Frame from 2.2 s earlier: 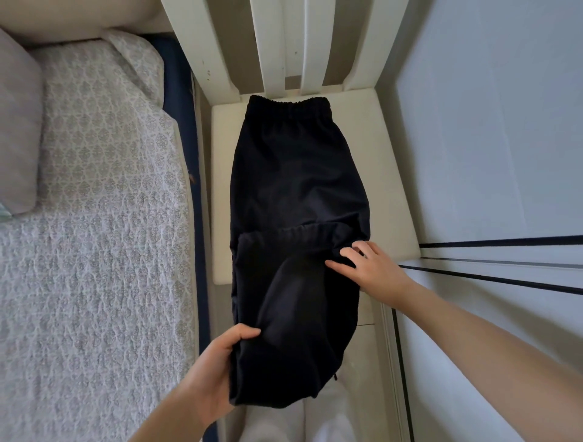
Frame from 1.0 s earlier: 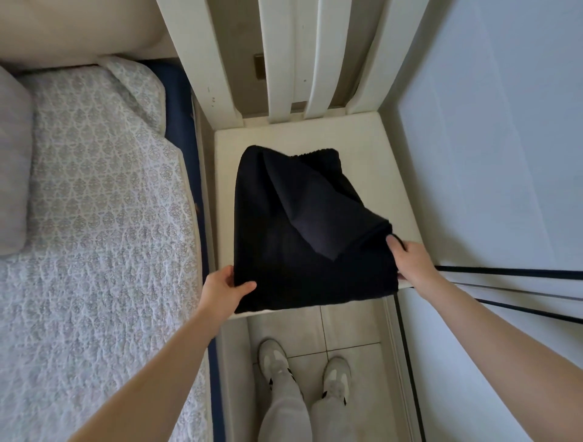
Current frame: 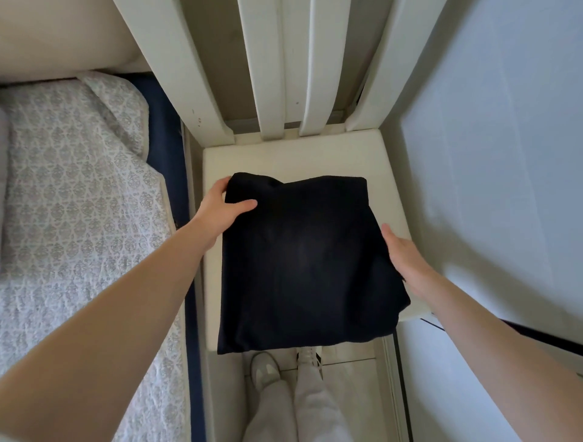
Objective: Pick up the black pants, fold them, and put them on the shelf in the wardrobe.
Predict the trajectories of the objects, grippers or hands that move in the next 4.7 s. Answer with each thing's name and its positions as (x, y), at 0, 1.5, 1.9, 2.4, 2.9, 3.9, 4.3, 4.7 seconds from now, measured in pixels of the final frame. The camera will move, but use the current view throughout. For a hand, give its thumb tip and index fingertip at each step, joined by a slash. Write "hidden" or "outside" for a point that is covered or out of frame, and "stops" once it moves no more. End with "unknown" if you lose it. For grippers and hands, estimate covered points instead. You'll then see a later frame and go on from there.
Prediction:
black elastic-waist pants: (305, 264) (292, 255) (290, 254) (295, 257) (295, 238) (309, 257) (324, 247) (321, 243)
left hand: (255, 199)/(237, 177) (248, 270)/(234, 264) (251, 271)/(238, 268) (250, 270)/(246, 268) (250, 227)/(243, 228) (253, 253)/(245, 242) (265, 219)/(260, 218) (257, 214)/(251, 230)
right hand: (379, 224)/(369, 250) (339, 282)/(389, 252) (319, 268)/(360, 258) (345, 270)/(339, 264) (335, 239)/(340, 232) (376, 255)/(395, 239) (399, 227)/(398, 227) (385, 222)/(409, 233)

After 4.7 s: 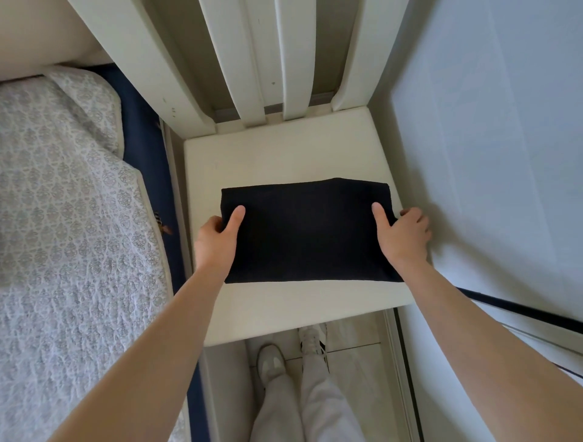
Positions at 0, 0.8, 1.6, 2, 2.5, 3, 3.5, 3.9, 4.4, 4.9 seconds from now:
black elastic-waist pants: (310, 231) (307, 246) outside hidden hidden hidden hidden hidden hidden hidden
left hand: (240, 205)/(237, 222) (239, 219)/(234, 228) outside unknown
right hand: (376, 205)/(403, 215) (386, 221)/(379, 230) outside unknown

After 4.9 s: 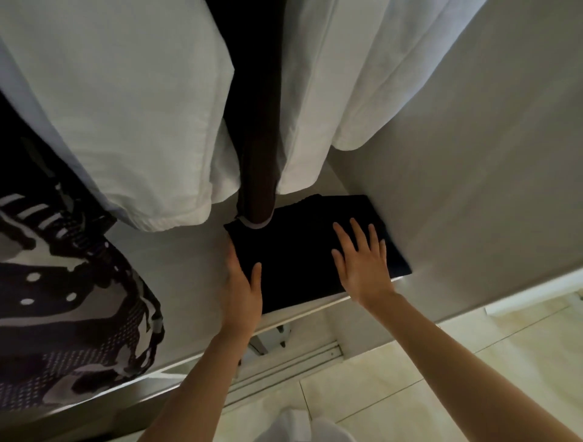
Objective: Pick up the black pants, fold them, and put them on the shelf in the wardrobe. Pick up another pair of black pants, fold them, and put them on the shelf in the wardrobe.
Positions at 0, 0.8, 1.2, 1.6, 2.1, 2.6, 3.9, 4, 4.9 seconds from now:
left hand: (259, 262)/(230, 235) (236, 331)/(233, 317) outside outside outside outside outside outside outside
right hand: (336, 248)/(338, 228) (317, 296)/(312, 264) outside/(267, 413) outside outside outside outside outside outside

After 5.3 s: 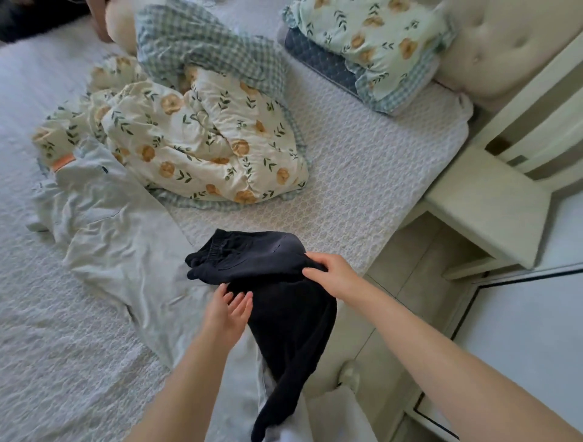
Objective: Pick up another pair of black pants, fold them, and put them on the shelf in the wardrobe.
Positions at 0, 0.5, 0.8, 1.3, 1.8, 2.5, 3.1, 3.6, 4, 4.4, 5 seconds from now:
black pants with white drawstring: (278, 301) (374, 305) (443, 238) (533, 107) (521, 50) (500, 101) outside outside outside outside outside
left hand: (230, 286)/(234, 292) (324, 239)/(294, 231) (438, 134)/(411, 103) outside outside (559, 27)/(577, 15) outside outside outside outside outside
right hand: (307, 271)/(293, 267) (429, 287)/(406, 270) (494, 249)/(470, 226) (567, 57)/(556, 34) outside (528, 24)/(526, 27) outside outside outside outside outside

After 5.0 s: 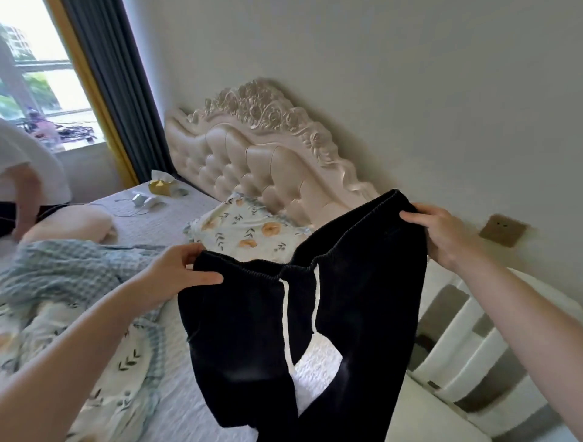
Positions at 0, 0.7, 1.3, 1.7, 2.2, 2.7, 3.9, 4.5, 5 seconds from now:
black pants with white drawstring: (328, 324) (257, 381) (202, 363) (175, 345) (179, 345) (179, 329) (156, 335) (162, 349) (171, 355)
left hand: (232, 282)/(216, 271) (183, 352)/(182, 365) (110, 339)/(108, 337) (88, 302)/(86, 309) (93, 316)/(92, 321) (93, 301)/(97, 300) (111, 288)/(118, 292) (103, 302)/(100, 302) (103, 320)/(93, 333)
right hand: (400, 214)/(392, 213) (289, 259)/(287, 260) (207, 278)/(207, 280) (178, 267)/(189, 260) (192, 278)/(207, 286) (190, 257)/(191, 256) (131, 298)/(128, 278) (137, 339)/(135, 330) (204, 353)/(201, 334)

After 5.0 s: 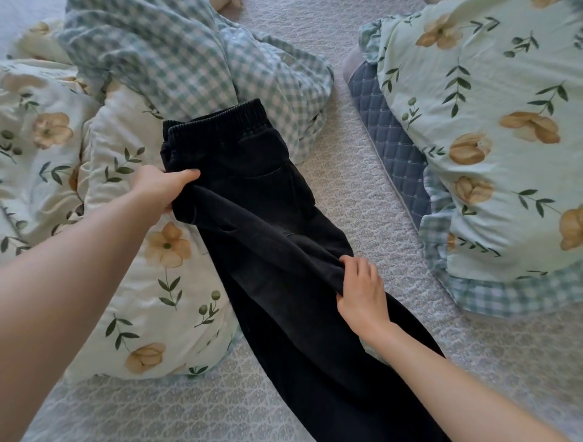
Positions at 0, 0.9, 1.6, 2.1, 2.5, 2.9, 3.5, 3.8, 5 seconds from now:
black pants with white drawstring: (291, 278) (275, 256) (295, 279) (298, 305) (289, 339) (307, 359) (308, 360) (309, 362) (343, 379)
left hand: (200, 167)/(182, 179) (189, 149)/(169, 159) (285, 348)/(273, 351) outside outside outside outside outside (384, 427)/(377, 410)
right hand: (338, 293)/(342, 260) (311, 295)/(304, 263) (376, 374)/(404, 339) outside/(449, 435) outside outside outside outside outside

